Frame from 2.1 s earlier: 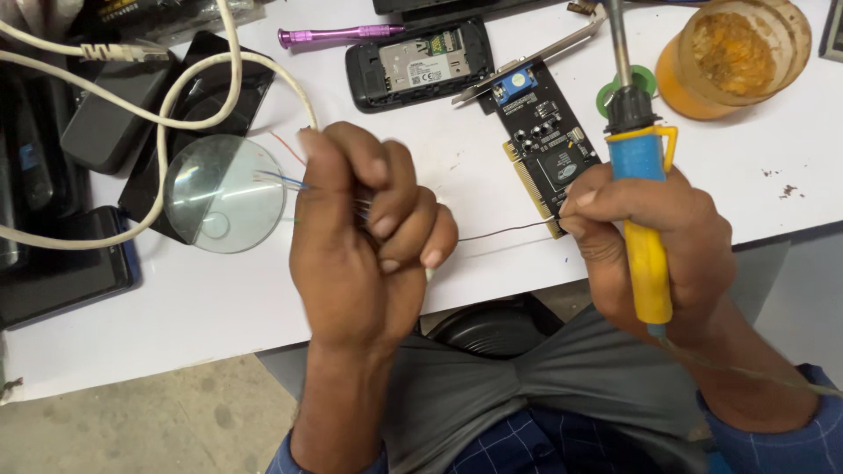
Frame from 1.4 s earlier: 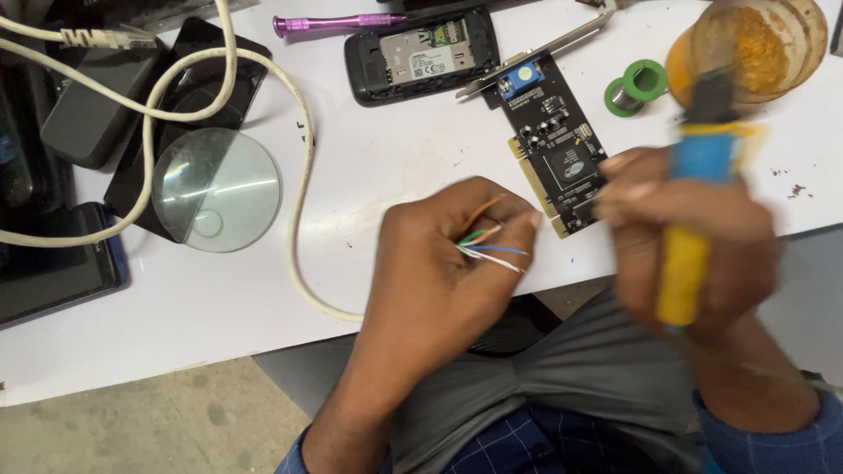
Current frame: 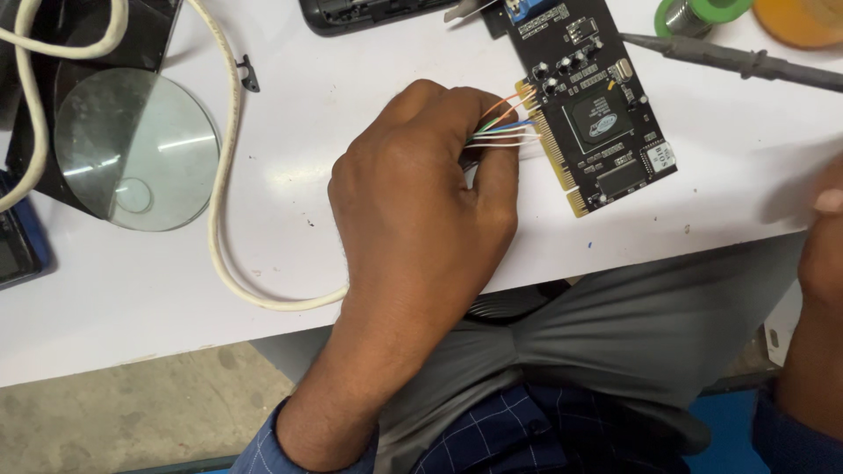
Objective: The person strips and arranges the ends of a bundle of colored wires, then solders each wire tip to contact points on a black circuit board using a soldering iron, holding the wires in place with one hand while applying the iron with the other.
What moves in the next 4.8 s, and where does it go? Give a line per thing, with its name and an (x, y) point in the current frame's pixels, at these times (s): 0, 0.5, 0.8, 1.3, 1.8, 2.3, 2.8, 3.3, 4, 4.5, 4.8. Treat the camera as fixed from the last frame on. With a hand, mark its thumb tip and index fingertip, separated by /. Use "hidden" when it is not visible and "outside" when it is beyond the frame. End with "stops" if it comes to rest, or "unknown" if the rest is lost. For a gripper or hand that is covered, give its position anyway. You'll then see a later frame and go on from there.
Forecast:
blue and yellow soldering iron: (823, 79) (825, 155) (808, 167) (805, 168) (807, 169) (808, 168) (807, 168) stops
right hand: (837, 193)/(806, 188) (817, 202)/(797, 192) (811, 207)/(796, 196) (805, 210)/(798, 193) (785, 205)/(799, 182) (801, 182)/(798, 178) (789, 184)/(776, 179) (782, 187)/(759, 183) (786, 190)/(788, 178) (780, 199)/(817, 169) (781, 200)/(819, 169)

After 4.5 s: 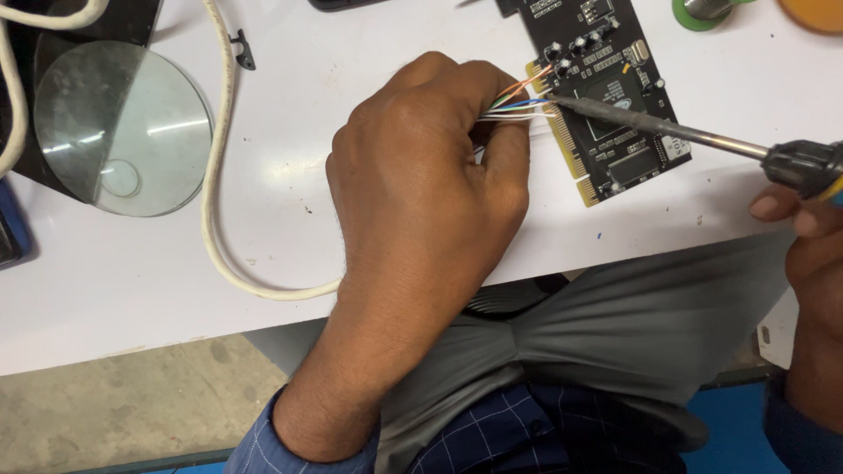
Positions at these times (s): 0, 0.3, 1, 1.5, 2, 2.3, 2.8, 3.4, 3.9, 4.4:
right hand: (781, 194)/(821, 163) (783, 195)/(822, 164) (782, 194)/(820, 162) (781, 196)/(818, 166) (780, 195)/(813, 167) (777, 194)/(810, 165) (777, 191)/(809, 164) (773, 192)/(804, 166) (769, 190)/(799, 166) (760, 186)/(783, 162)

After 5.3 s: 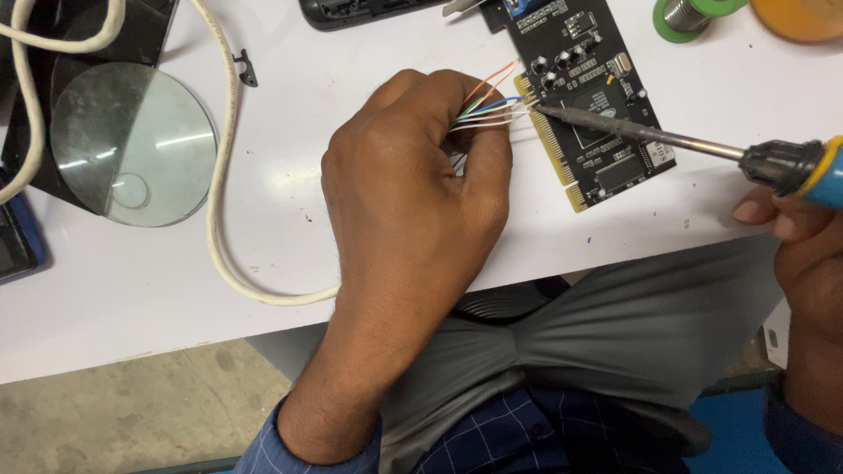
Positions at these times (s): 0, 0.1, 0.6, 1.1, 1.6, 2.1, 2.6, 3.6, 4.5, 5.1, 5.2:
blue and yellow soldering iron: (784, 167) (782, 169) (786, 167) (801, 165) (798, 165) (792, 167) (789, 171) (790, 168) (780, 168) (776, 176) (777, 176)
white cable with colored wire ends: (474, 113) (474, 114) (474, 114) (475, 115) (491, 121) (493, 120) (493, 120) (478, 112) (491, 115) stops
left hand: (485, 121)/(480, 123) (485, 122)/(480, 123) (483, 121)/(483, 120) (489, 120)/(485, 118) (505, 120)/(501, 118) (503, 123)/(503, 120) (503, 123)/(502, 122) (489, 118)/(489, 114) (500, 118)/(500, 111) stops
right hand: (763, 194)/(817, 172) (764, 195)/(820, 173) (758, 193)/(817, 182) (765, 190)/(829, 179) (777, 183)/(830, 169) (766, 187)/(830, 167) (764, 191)/(826, 171) (756, 192)/(830, 177) (748, 191)/(799, 160) (763, 199)/(802, 166) (764, 201)/(802, 168)

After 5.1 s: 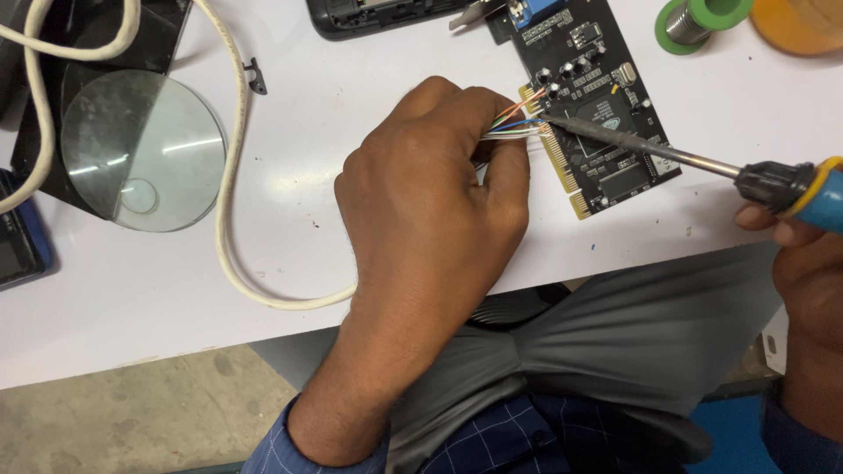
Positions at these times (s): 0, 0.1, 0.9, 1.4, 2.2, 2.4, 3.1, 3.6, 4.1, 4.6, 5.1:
blue and yellow soldering iron: (777, 186) (777, 185) (790, 178) (785, 179) (824, 164) outside (671, 177) (704, 124) (705, 193) hidden hidden
white cable with colored wire ends: (501, 129) (501, 129) (503, 128) (502, 129) (495, 126) (488, 125) (532, 275) (466, 270) (481, 288) (429, 274) (423, 237)
round jar of orange flux: (801, 21) (801, 21) (801, 21) (801, 21) (801, 21) (801, 21) (801, 21) (801, 21) (801, 21) (801, 21) outside
left hand: (510, 134)/(509, 127) (508, 131)/(507, 128) (510, 129)/(510, 126) (511, 129)/(510, 126) (497, 134)/(504, 126) (502, 124)/(503, 117) (576, 277)/(582, 246) (567, 281)/(566, 259) (594, 297)/(579, 288) (532, 228)/(524, 218) (525, 179)/(522, 159)
right hand: (765, 208)/(802, 176) (765, 210)/(803, 178) (770, 204)/(790, 179) (780, 200)/(762, 188) (791, 185)/(772, 185) (799, 185)/(794, 175) (635, 292)/(680, 247) (632, 291)/(719, 240) (669, 291)/(699, 187) unknown

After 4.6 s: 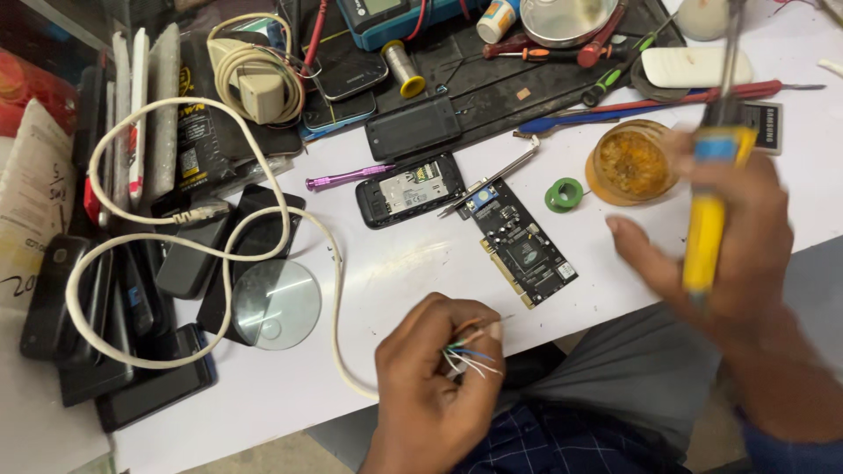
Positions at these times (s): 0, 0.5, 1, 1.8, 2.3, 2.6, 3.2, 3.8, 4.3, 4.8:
blue and yellow soldering iron: (722, 121) (725, 101) (596, 234) (581, 245) (579, 242) (651, 190) (776, 213) (648, 253) (632, 264) (624, 268)
white cable with colored wire ends: (461, 350) (456, 336) (516, 338) (528, 336) (527, 329) (475, 330) (432, 300) (414, 299) (427, 305) (430, 308)
round jar of orange flux: (632, 163) (640, 174) (550, 285) (543, 291) (538, 290) (589, 255) (664, 173) stops
left hand: (496, 328)/(493, 324) (491, 309)/(490, 299) (519, 337)/(514, 301) (511, 346)/(508, 308) (513, 344)/(508, 296) (504, 306)/(496, 298) (476, 285)/(476, 288) (459, 283)/(460, 286) (471, 287)/(471, 289) (476, 289)/(473, 289)
right hand: (608, 233)/(685, 175) (613, 224)/(701, 141) (549, 350)/(576, 284) (539, 355)/(561, 303) (538, 347)/(562, 294) (573, 307)/(636, 230) (666, 223)/(737, 140) (727, 235)/(653, 249) (690, 239)/(654, 278) (688, 247)/(660, 285)

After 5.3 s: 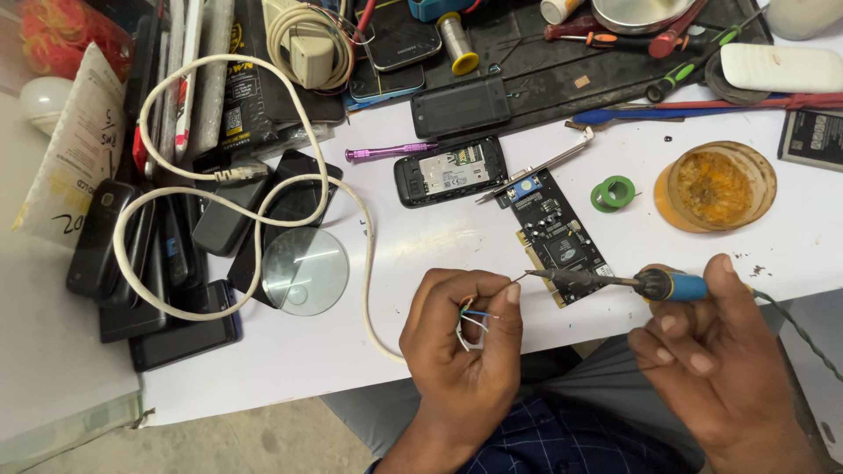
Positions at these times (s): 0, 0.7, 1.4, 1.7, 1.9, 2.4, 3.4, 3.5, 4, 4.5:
blue and yellow soldering iron: (656, 284) (800, 240) outside (834, 276) (757, 273) (703, 257) stops
white cable with colored wire ends: (470, 316) (507, 272) (598, 220) (463, 252) (453, 264) (459, 274) (466, 275) stops
green spool of solder wire: (613, 194) (613, 194) (613, 197) (499, 234) (480, 249) (491, 257) (501, 260) stops
left hand: (513, 290)/(500, 284) (550, 260)/(532, 241) (627, 217)/(603, 182) (507, 241)/(501, 217) (490, 253)/(483, 225) (500, 265)/(501, 245) stops
right hand: (728, 269)/(696, 309) outside/(815, 267) outside outside/(830, 319) (826, 284)/(777, 299) (770, 258)/(722, 268) stops

